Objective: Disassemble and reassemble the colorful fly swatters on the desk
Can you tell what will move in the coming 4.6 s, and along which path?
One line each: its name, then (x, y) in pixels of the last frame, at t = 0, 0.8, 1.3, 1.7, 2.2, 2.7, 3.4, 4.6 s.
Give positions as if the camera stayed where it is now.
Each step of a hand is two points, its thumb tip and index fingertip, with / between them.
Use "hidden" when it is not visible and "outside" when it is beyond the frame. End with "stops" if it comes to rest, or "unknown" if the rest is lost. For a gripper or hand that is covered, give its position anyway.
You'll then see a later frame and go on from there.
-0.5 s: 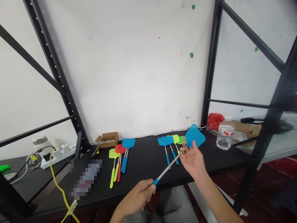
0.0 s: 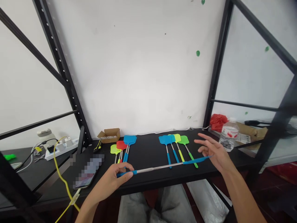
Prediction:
blue telescopic fly swatter: (165, 167) (156, 162) (155, 167) (159, 167) (157, 166) (157, 167) (156, 168) (153, 158)
left hand: (134, 172)/(134, 173) (122, 169)/(116, 181) (123, 176)/(123, 171) (127, 175)/(127, 172) (127, 175)/(127, 174) (127, 175)/(127, 174) (135, 175)/(135, 175) (156, 177)/(159, 168)
right hand: (206, 141)/(199, 135) (206, 149)/(186, 155) (188, 162)/(180, 160) (189, 161)/(181, 160) (185, 160)/(178, 161) (185, 161)/(178, 161) (175, 165)/(168, 165) (157, 170)/(153, 163)

